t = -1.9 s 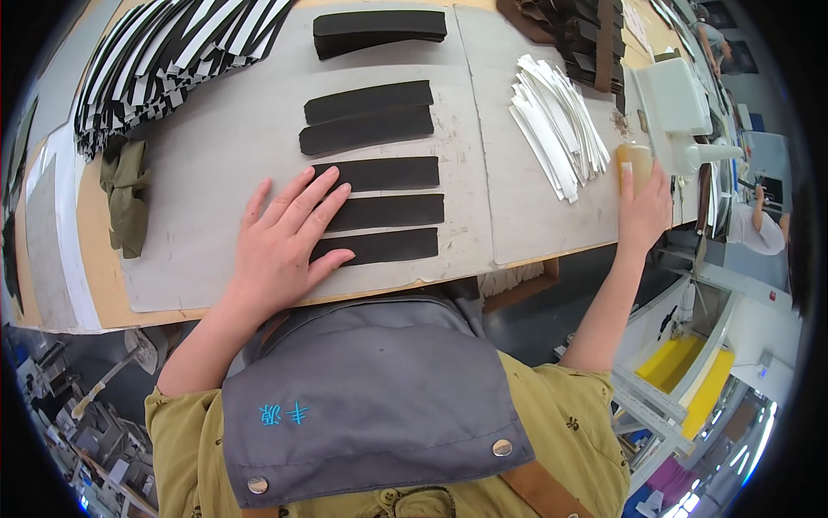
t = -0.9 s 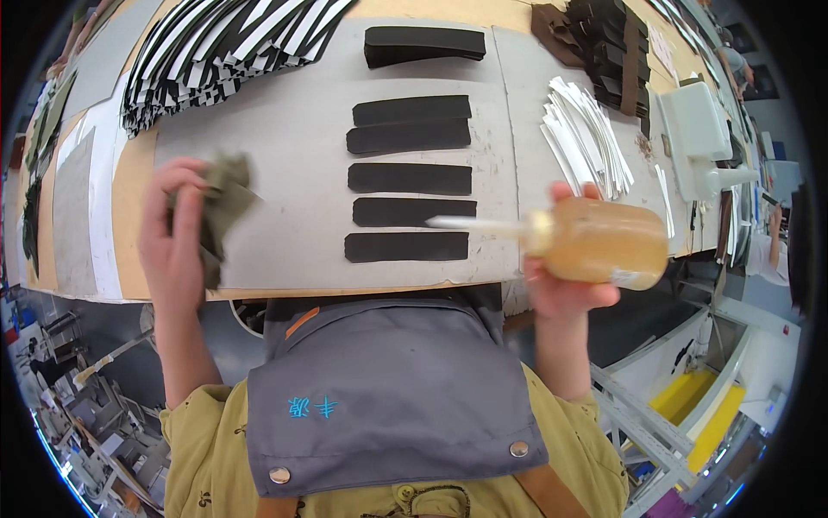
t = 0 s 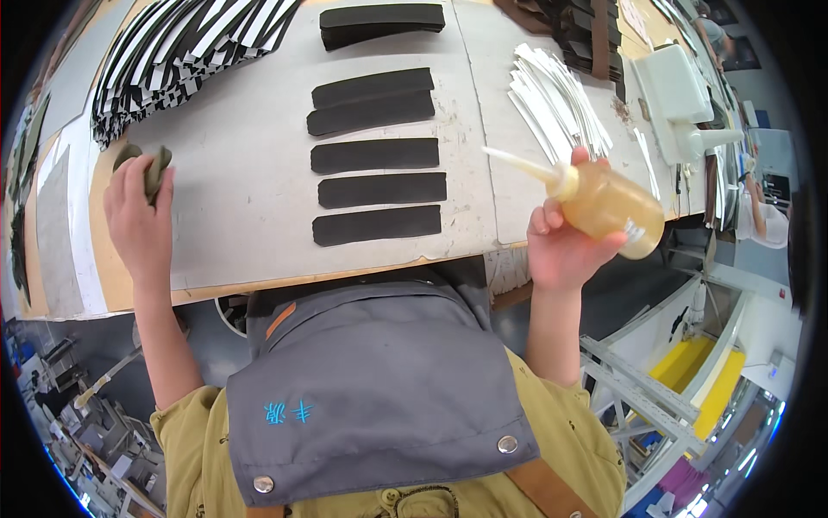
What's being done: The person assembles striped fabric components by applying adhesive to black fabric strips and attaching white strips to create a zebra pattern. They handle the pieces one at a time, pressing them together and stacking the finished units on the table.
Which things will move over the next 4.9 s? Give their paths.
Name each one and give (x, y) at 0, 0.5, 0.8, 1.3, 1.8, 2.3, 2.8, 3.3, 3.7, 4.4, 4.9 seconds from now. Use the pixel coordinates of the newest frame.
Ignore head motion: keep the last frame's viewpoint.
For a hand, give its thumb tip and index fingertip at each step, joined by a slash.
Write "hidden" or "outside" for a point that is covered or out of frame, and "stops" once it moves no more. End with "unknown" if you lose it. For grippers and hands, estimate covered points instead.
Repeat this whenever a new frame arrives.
amber glue squeeze bottle: (605, 207) (547, 275) (551, 281) (519, 300) (494, 316) (473, 314) (415, 315) (511, 315) (511, 312) (423, 309) (551, 260)
olive green wiping cloth: (146, 172) (149, 192) stops
left hand: (166, 170)/(155, 154) (308, 274)/(316, 233) (308, 274)/(318, 240) (305, 269)/(318, 243) (303, 270)/(316, 244) (303, 272)/(320, 246) (309, 273)/(325, 246) (304, 271)/(320, 247) (302, 271)/(318, 247) (312, 274)/(327, 250) (309, 243)/(326, 198)
right hand: (619, 241)/(591, 154) (543, 318)/(548, 219) (546, 312)/(549, 232) (473, 328)/(528, 249) (435, 337)/(503, 267) (414, 341)/(472, 266) (376, 353)/(398, 267) (451, 349)/(516, 265) (453, 341)/(519, 265) (380, 352)/(405, 258) (544, 286)/(555, 212)

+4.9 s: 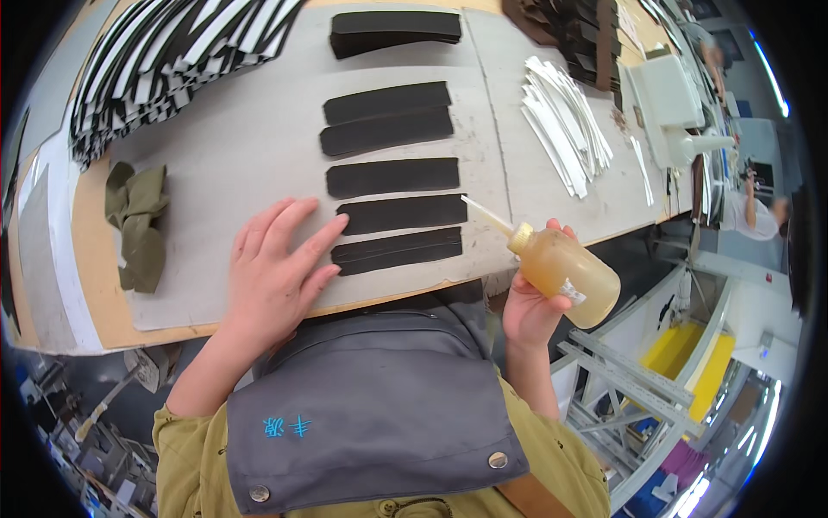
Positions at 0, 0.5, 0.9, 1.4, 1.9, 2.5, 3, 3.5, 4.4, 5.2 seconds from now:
amber glue squeeze bottle: (564, 275) (542, 291) (509, 295) (434, 309) (540, 300) (494, 303) (495, 274) (561, 250) (503, 261) (479, 275)
left hand: (320, 269)/(338, 222) (317, 267)/(330, 229) (318, 266)/(333, 231) (321, 266)/(336, 233) (313, 263)/(330, 237) (312, 262)/(334, 239) (317, 264)/(332, 226) (327, 253)/(331, 194) (311, 239)/(328, 206) (313, 238)/(330, 206)
right hand: (564, 304)/(562, 225) (502, 321)/(553, 241) (447, 334)/(511, 240) (387, 358)/(420, 254) (480, 335)/(545, 251) (435, 343)/(489, 248) (471, 330)/(487, 208) (557, 273)/(557, 205) (438, 304)/(502, 207) (419, 320)/(479, 216)

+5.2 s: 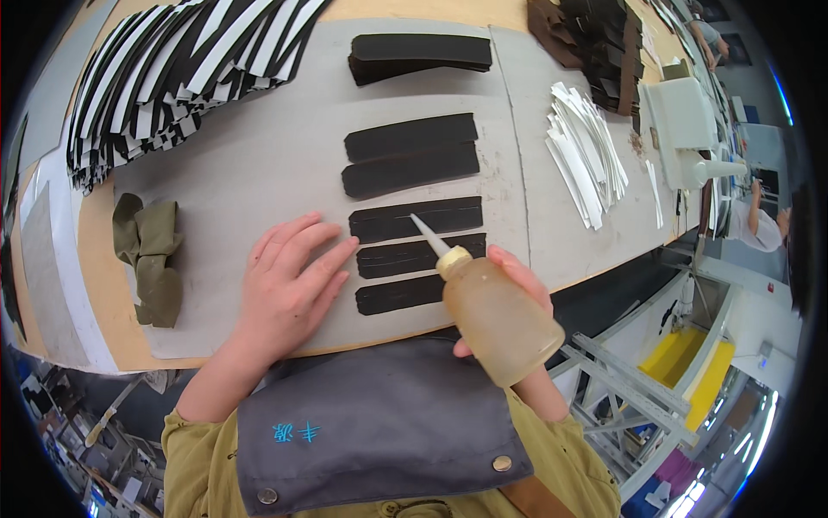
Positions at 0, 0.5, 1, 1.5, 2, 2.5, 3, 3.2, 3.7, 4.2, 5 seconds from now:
amber glue squeeze bottle: (498, 317) (565, 302) (515, 303) (462, 320) (525, 304) (543, 304) (603, 249) (633, 233) (644, 212) stops
small bunch of white strips: hidden hidden hidden hidden hidden hidden hidden hidden (551, 156) (548, 173) (546, 223)
right hand: (439, 356)/(501, 260) (532, 331)/(570, 249) (463, 348)/(514, 242) (408, 364)/(448, 258) (461, 347)/(525, 244) (497, 341)/(545, 245) (627, 271)/(587, 207) (643, 212)/(646, 203) (554, 181)/(582, 167) (567, 198)/(575, 183) (560, 236)/(523, 255)

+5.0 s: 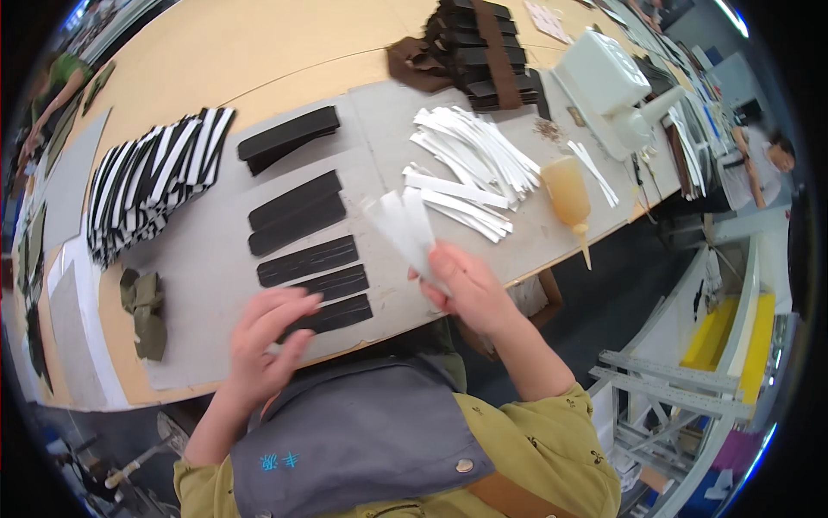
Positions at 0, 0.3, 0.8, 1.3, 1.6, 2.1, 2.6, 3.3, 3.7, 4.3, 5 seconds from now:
small bunch of white strips: (411, 240) (335, 319) (326, 327) (295, 341) (295, 371) (287, 378) (286, 379) (284, 374) (284, 374) (284, 376) (334, 353)
white strip: hidden hidden (362, 308) (350, 336) (334, 350) (322, 335) (321, 329) (329, 329) (331, 323) stops
left hand: (305, 333)/(309, 293) (335, 300)/(370, 273) (325, 305)/(365, 282) (324, 336)/(322, 336) (309, 364)/(309, 355) (286, 365)/(289, 347) (284, 366)/(288, 345) (284, 360)/(284, 338) (280, 360)/(283, 338) (283, 361)/(287, 338) (328, 348)/(345, 318)
right hand: (429, 248)/(410, 276) (356, 321)/(345, 351) (364, 317)/(363, 308) (352, 338)/(354, 336) (343, 345)/(346, 340) (308, 336)/(318, 332) (307, 328)/(317, 325) (316, 326)/(331, 324) (353, 307)/(371, 306) (363, 299)/(383, 296) (389, 334)/(375, 310)

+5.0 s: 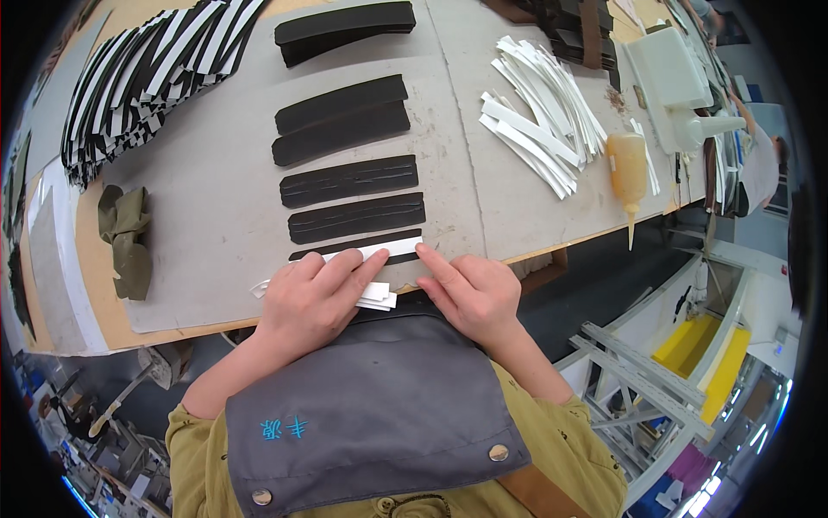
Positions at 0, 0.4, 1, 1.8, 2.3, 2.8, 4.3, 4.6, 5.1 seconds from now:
small bunch of white strips: (366, 295) (363, 299) (311, 294) (328, 277) (299, 272) (337, 304) (303, 294) stops
white strip: hidden hidden hidden hidden (343, 286) (352, 277) (334, 229) stops
left hand: (354, 287)/(384, 254) (346, 285)/(373, 253) (300, 255)/(336, 289) (330, 270)/(346, 296) (303, 256)/(327, 258) (346, 313)/(353, 299) (293, 272)/(300, 246) stops
right hand: (427, 277)/(421, 249) (425, 279)/(418, 254) (349, 277)/(353, 247) (347, 268)/(361, 250) (367, 275)/(383, 270) (355, 284)/(360, 280) (337, 225)/(353, 224) stops

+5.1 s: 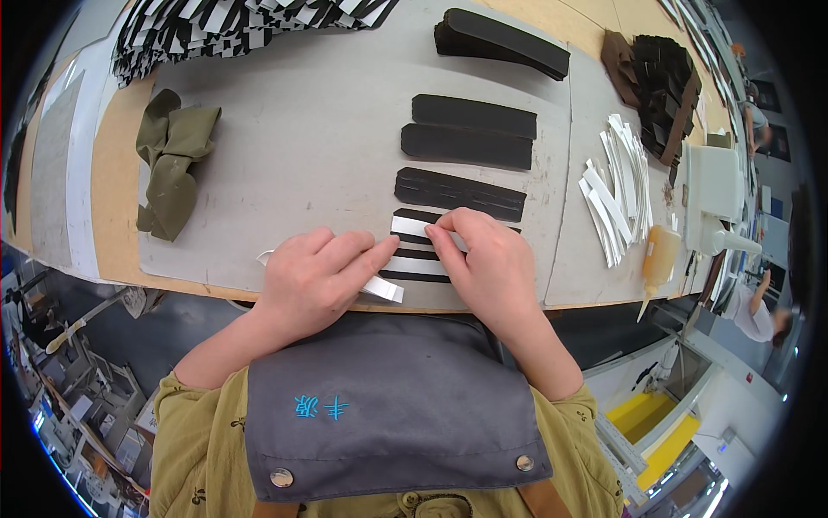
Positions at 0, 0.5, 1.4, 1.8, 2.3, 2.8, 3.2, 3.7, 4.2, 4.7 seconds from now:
small bunch of white strips: (375, 287) (371, 276) (409, 288) (431, 264) (424, 262) (400, 278) (383, 270) (379, 292) (365, 247) (325, 231)
white strip: (427, 229) (449, 234) (450, 231) (445, 228) (455, 231) (441, 231) stops
white strip: hidden hidden hidden hidden hidden hidden (474, 308) (433, 290) (459, 227) (432, 198)
left hand: (360, 263)/(390, 238) (358, 257)/(389, 231) (402, 260)/(439, 242) (426, 263)/(482, 236) (431, 268)/(447, 238) (405, 221)/(424, 285) (411, 238)/(411, 262) (411, 295)/(422, 283) (364, 244)/(400, 220) (360, 232)/(401, 207)
right hand: (431, 230)/(445, 237) (475, 234)/(490, 239) (518, 244)/(537, 244) (494, 276)/(516, 252) (490, 271)/(504, 243) (453, 280)/(470, 246) (485, 283)/(494, 276) (432, 294)/(438, 284) (457, 231)/(462, 232) (431, 194)/(441, 196)

